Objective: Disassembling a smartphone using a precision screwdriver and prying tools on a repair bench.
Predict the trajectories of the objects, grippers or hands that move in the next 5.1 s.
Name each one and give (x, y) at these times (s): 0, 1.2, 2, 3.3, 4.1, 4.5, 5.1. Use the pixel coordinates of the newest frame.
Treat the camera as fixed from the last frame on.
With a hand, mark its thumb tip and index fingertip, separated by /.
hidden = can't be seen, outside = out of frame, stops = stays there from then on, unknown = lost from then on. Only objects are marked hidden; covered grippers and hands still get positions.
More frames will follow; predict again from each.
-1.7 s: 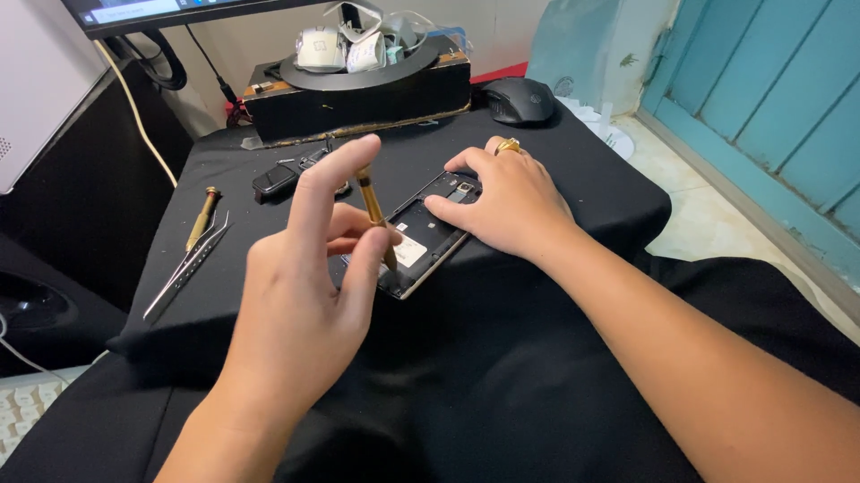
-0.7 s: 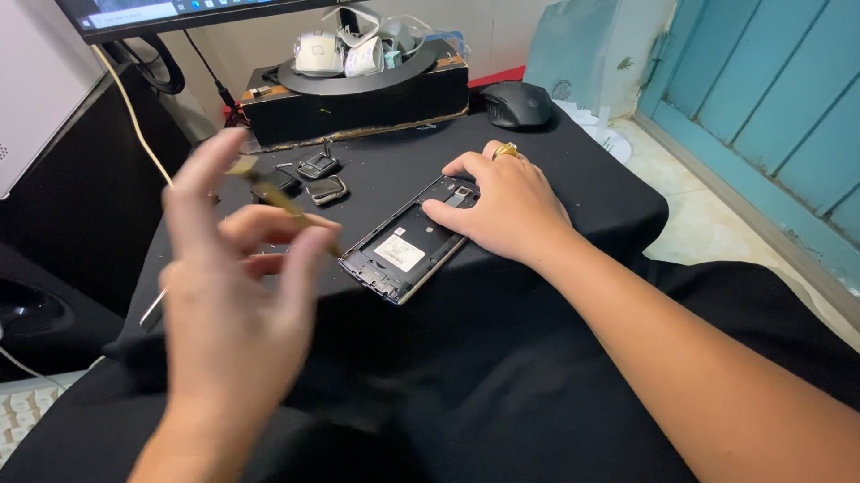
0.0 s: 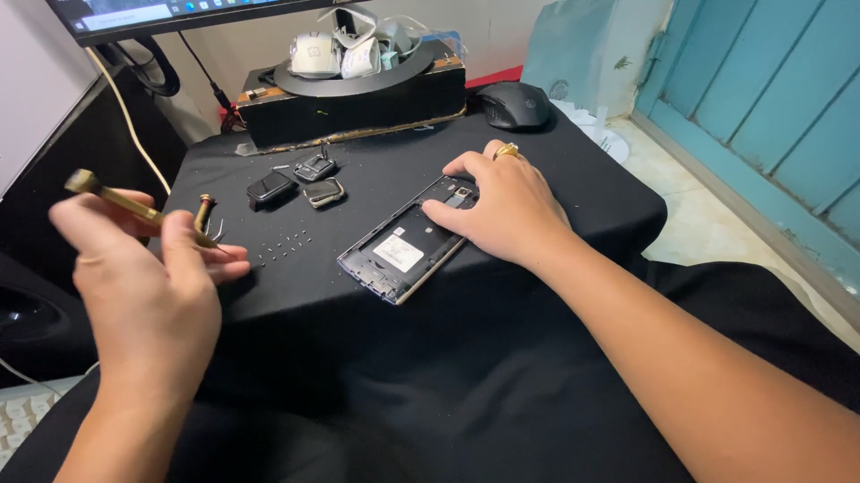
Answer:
gold precision screwdriver: (145, 215) (303, 195) (269, 188) (224, 195) (296, 183) (302, 185) (307, 184)
black smartphone with back removed: (422, 233) (444, 230) (408, 221) (398, 217) stops
left hand: (176, 213)/(141, 211) (317, 198)/(302, 192) (276, 189)/(264, 178) (244, 196)/(222, 187) (312, 179)/(265, 157) (315, 181)/(269, 159) (321, 185)/(275, 153)
right hand: (426, 204)/(449, 176) (448, 188)/(456, 166) (449, 175)/(428, 167) (376, 204)/(368, 204) (367, 225)/(372, 221) (370, 223)/(379, 227) (371, 226)/(381, 230)

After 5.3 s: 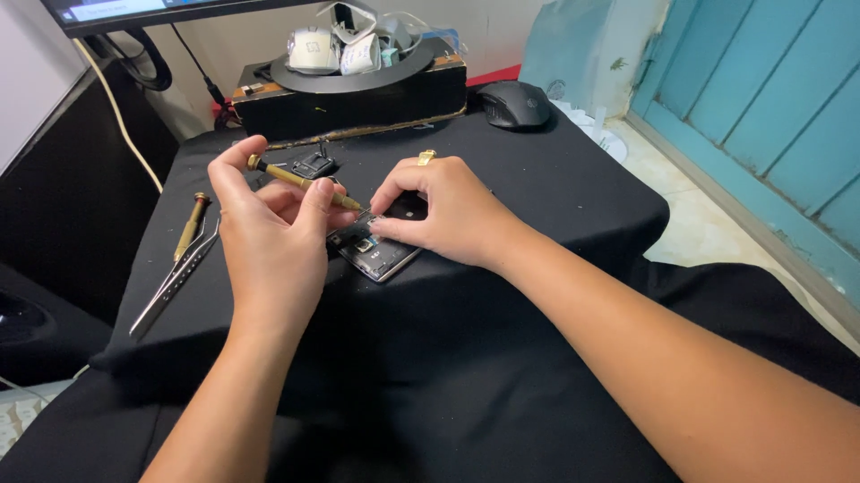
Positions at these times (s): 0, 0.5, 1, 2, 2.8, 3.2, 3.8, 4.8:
gold precision screwdriver: (306, 185) (271, 175) (279, 181) (302, 179) (199, 187) (224, 188) (307, 183) (304, 183)
left hand: (320, 184)/(272, 151) (284, 182)/(229, 124) (289, 188)/(245, 128) (320, 193)/(285, 127) (229, 190)/(162, 147) (240, 195)/(182, 153) (319, 173)/(268, 154) (315, 178)/(266, 154)

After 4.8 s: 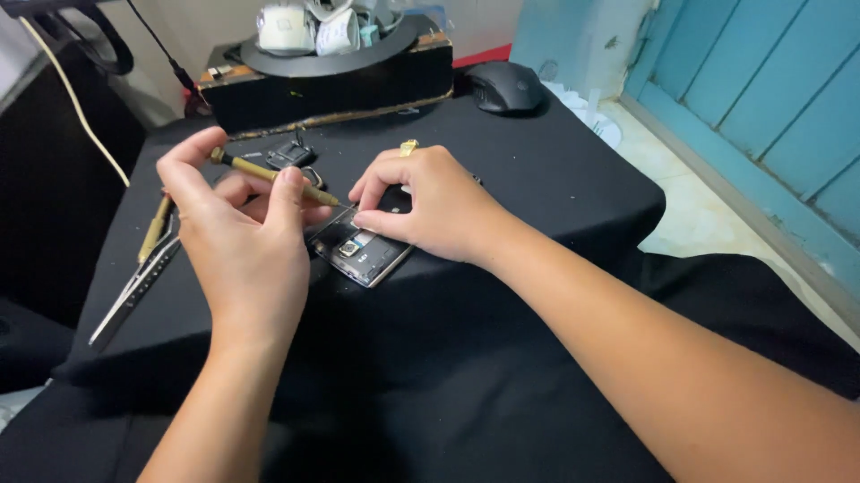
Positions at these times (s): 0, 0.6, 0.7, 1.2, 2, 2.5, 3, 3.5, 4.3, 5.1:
gold precision screwdriver: (275, 177) (261, 193) (277, 194) (301, 207) (272, 182) (276, 184) (277, 189) (268, 186) (294, 211) (317, 210)
left hand: (288, 172)/(231, 145) (287, 198)/(216, 140) (300, 207)/(232, 144) (321, 212)/(263, 148) (266, 177)/(215, 150) (272, 180)/(226, 152) (272, 179)/(225, 149) (262, 179)/(212, 149) (304, 206)/(250, 151) (326, 206)/(280, 147)
right hand: (355, 222)/(366, 224) (358, 225)/(353, 221) (357, 226)/(353, 220) (356, 224)/(354, 220) (353, 234)/(352, 232) (355, 227)/(365, 235) (358, 229)/(366, 238) (376, 224)/(349, 220) stops

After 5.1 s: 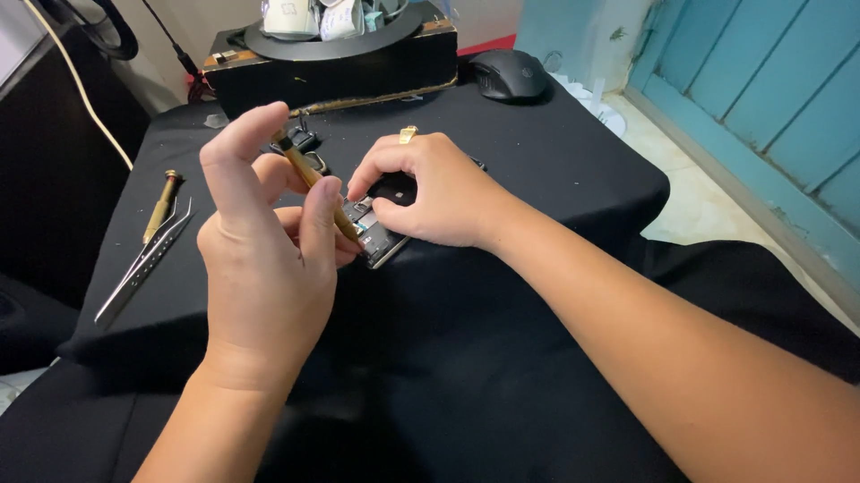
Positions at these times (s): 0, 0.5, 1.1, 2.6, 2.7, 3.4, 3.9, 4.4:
gold precision screwdriver: (316, 185) (334, 176) (330, 174) (230, 165) (178, 159) (198, 165) (246, 182) (239, 180)
left hand: (325, 182)/(277, 120) (344, 188)/(319, 117) (345, 192)/(322, 114) (273, 177)/(185, 109) (216, 171)/(126, 109) (225, 174)/(155, 123) (251, 175)/(196, 144) (243, 178)/(188, 151)
right hand: (378, 201)/(351, 203) (380, 201)/(357, 203) (380, 198)/(351, 202) (384, 195)/(355, 198) (383, 188)/(357, 195) (407, 163)/(375, 174) stops

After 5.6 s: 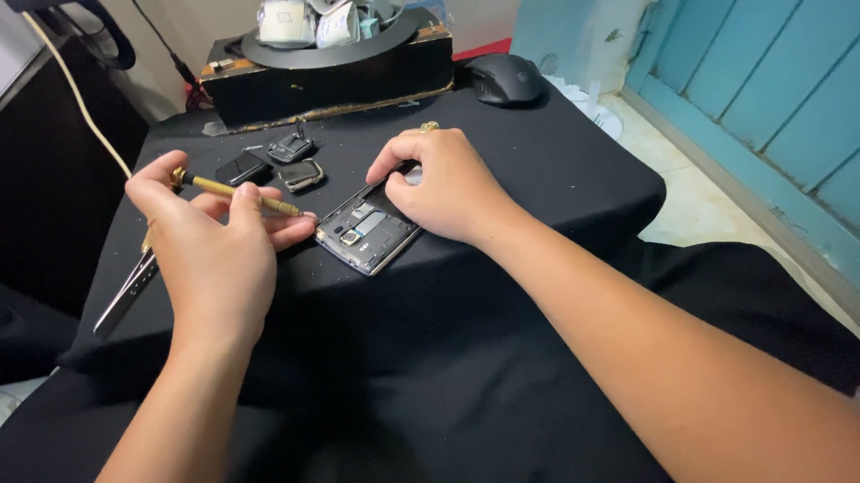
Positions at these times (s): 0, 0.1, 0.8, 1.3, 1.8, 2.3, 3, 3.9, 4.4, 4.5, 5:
gold precision screwdriver: (241, 196) (240, 197) (240, 198) (234, 195) (244, 178) (292, 151) (285, 149) (300, 153) (167, 182) (173, 187) (231, 171)
left hand: (240, 196)/(193, 164) (242, 195)/(193, 164) (248, 186)/(196, 164) (242, 187)/(187, 160) (259, 173)/(199, 130) (283, 153)/(290, 89) (295, 166)/(280, 92) (308, 175)/(290, 85) (189, 185)/(120, 143) (187, 188)/(122, 147) (243, 168)/(186, 129)
right hand: (399, 175)/(369, 185) (398, 175)/(369, 185) (346, 239)/(326, 224) (346, 239)/(325, 225) (345, 239)/(329, 224) (345, 240)/(329, 224) (346, 239)/(330, 224) (346, 240)/(332, 224) (347, 228)/(326, 226) (348, 225)/(327, 225) (350, 212)/(343, 196)

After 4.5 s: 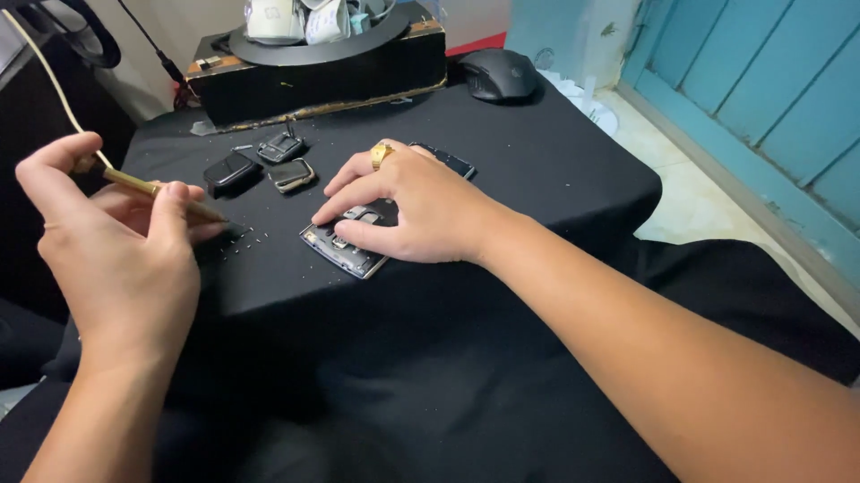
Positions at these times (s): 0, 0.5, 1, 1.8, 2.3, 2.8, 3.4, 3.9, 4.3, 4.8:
gold precision screwdriver: (159, 192) (219, 175) (253, 180) (257, 184) (258, 183) (255, 166) (274, 168) (290, 168) (311, 163) (317, 150)
left hand: (173, 193)/(105, 152) (231, 172)/(170, 133) (266, 174)/(215, 140) (271, 178)/(224, 144) (271, 176)/(222, 137) (272, 160)/(202, 109) (288, 164)/(230, 107) (307, 168)/(257, 104) (313, 168)/(300, 94) (318, 165)/(313, 91)
right hand: (340, 228)/(318, 228) (341, 216)/(335, 199) (341, 220)/(348, 222) (343, 219)/(354, 225) (342, 220)/(351, 221) (349, 213)/(338, 216) stops

